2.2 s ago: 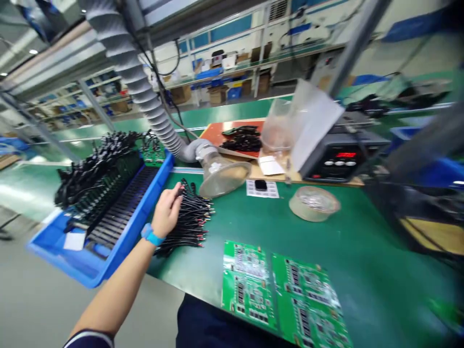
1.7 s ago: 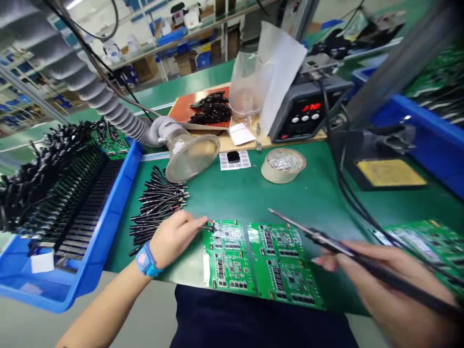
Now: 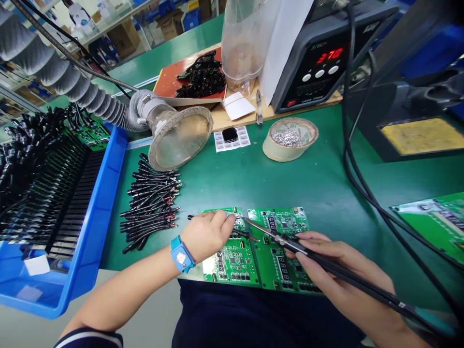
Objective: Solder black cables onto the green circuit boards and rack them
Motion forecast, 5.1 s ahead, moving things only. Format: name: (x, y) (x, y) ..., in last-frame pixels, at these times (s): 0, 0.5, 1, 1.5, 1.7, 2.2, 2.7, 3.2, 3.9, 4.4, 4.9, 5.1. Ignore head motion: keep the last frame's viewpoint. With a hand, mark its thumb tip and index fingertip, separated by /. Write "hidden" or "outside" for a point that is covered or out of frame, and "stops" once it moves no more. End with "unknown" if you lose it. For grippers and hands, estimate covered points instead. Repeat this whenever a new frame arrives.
soldering iron: (334, 269) (331, 271) (336, 267) (332, 266) (331, 264) (331, 268) (332, 267) (340, 266) (351, 269) (335, 269) (369, 274) (385, 276)
right hand: (300, 256)/(303, 250) (298, 260)/(300, 255) (308, 257)/(311, 250) (298, 256)/(300, 247) (299, 256)/(302, 246) (299, 255)/(302, 249) (297, 255)/(301, 248) (306, 254)/(311, 251) (315, 254)/(320, 255) (301, 258)/(307, 254) unknown

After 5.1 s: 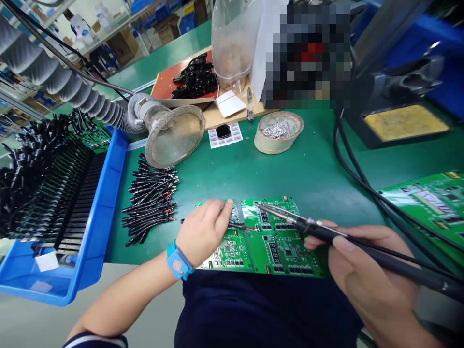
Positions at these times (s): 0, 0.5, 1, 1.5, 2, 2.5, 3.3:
soldering iron: (359, 250) (365, 285) (354, 282) (349, 283) (346, 283) (345, 291) (348, 291)
black cable: (214, 213) (207, 220) stops
black cable: (214, 223) (209, 250) (210, 247) (210, 246) (210, 247) (210, 248) (210, 251)
left hand: (221, 218)/(231, 205) (227, 249)/(232, 234) (234, 245)/(235, 239) (234, 245)/(235, 240) (234, 244)/(236, 243) (233, 245)/(234, 241) (232, 249)/(237, 237)
right hand: (331, 238)/(344, 235) (334, 272)/(345, 275) (321, 270)/(326, 270) (317, 272)/(322, 271) (316, 274)/(324, 275) (318, 279)/(329, 283) (327, 284)/(335, 284)

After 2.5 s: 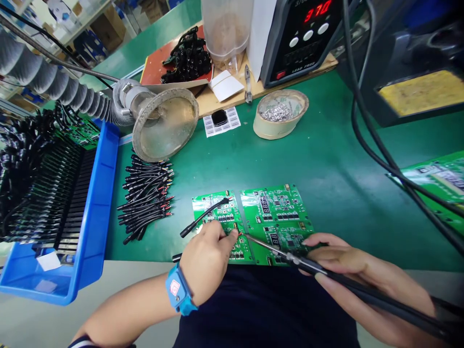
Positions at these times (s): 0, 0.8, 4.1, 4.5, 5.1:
soldering iron: (352, 285) (355, 284) (323, 217) (297, 203) (281, 227)
black cable: hidden hidden (159, 192) (216, 206) (199, 221)
black cable: hidden hidden (165, 207) (213, 218) (204, 233)
left hand: (232, 239)/(233, 235) (231, 243)/(236, 230) (164, 190)/(169, 175) (236, 204)/(236, 188) (234, 218)/(241, 203)
right hand: (322, 272)/(334, 277) (331, 276)/(341, 278) (296, 210)/(297, 197) (249, 191)/(253, 165) (248, 211)/(242, 194)

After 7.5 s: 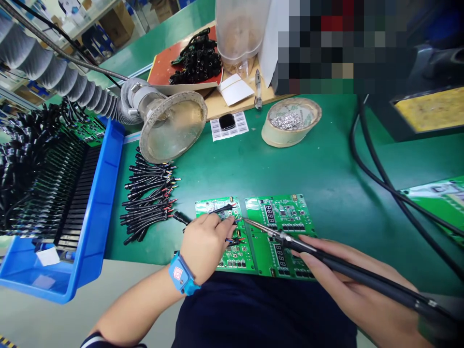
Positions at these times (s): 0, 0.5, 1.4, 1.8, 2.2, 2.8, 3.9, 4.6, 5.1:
soldering iron: (341, 266) (341, 266) (359, 258) (352, 258) (341, 258) (340, 262) (359, 256) (350, 252) (323, 240)
green circuit board panel: (224, 234) (224, 234) (224, 234) (224, 234) (224, 234) (224, 234) (219, 232) (217, 221) (217, 221)
black cable: (202, 224) (202, 223) (203, 223) (203, 218) (202, 217) (202, 217) (202, 211) stops
black cable: hidden hidden hidden hidden hidden hidden hidden (222, 240) (233, 229)
left hand: (233, 227)/(233, 218) (228, 231)/(238, 221) (230, 227)/(237, 218) (232, 225)/(237, 214) (229, 224)/(237, 217) (228, 223)/(236, 217) (223, 218)/(230, 212) (254, 236)/(245, 200) (265, 230)/(264, 214)
right hand: (304, 255)/(299, 240) (303, 254)/(298, 240) (320, 248)/(322, 233) (314, 249)/(318, 237) (307, 248)/(307, 237) (308, 251)/(307, 241) (321, 249)/(328, 231) (305, 239)/(317, 222) (270, 221)/(284, 200)

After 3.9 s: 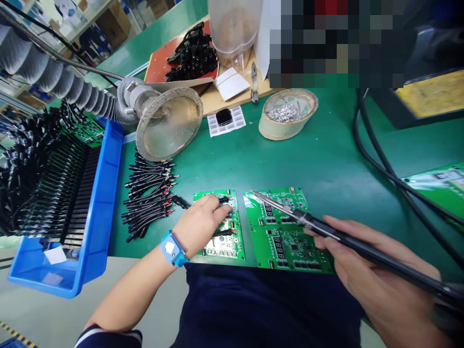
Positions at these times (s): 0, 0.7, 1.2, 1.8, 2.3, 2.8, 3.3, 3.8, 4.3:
soldering iron: (355, 246) (343, 241) (318, 231) (301, 242) (313, 255) (330, 264) (345, 271) (344, 272) hidden
green circuit board panel: (218, 227) (215, 215) stops
black cable: hidden (218, 234) (230, 223) (221, 236) (228, 238) (214, 251) stops
left hand: (221, 213)/(228, 207) (249, 228)/(240, 194) (260, 222)/(259, 207) (253, 230)/(258, 226) (263, 231)/(254, 226) (235, 242)/(237, 237) stops
right hand: (318, 240)/(324, 222) (301, 231)/(311, 213) (265, 214)/(279, 193) (268, 234)/(272, 217) (278, 237)/(291, 225) unknown

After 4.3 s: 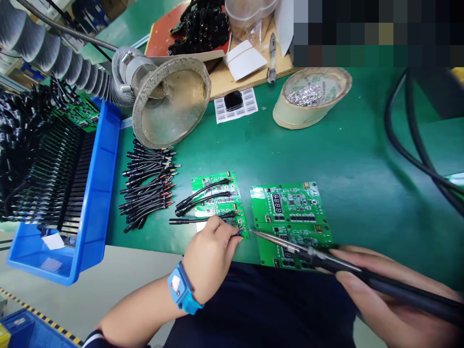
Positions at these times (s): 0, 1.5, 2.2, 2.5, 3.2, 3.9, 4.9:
soldering iron: hidden (361, 277) (361, 267) (360, 266) (354, 265) (353, 266) hidden
green circuit board panel: (291, 225) (291, 225) (291, 225) (291, 225) (291, 225) (291, 225) (271, 222)
black cable: (214, 245) (214, 244) (208, 245) (208, 245) (205, 236) (204, 234) (199, 231)
left hand: (238, 237)/(238, 233) (234, 237)/(232, 237) (235, 236)/(234, 230) (233, 237)/(236, 230) (231, 235)/(234, 228) (230, 231)/(236, 224) (195, 234)/(201, 219)

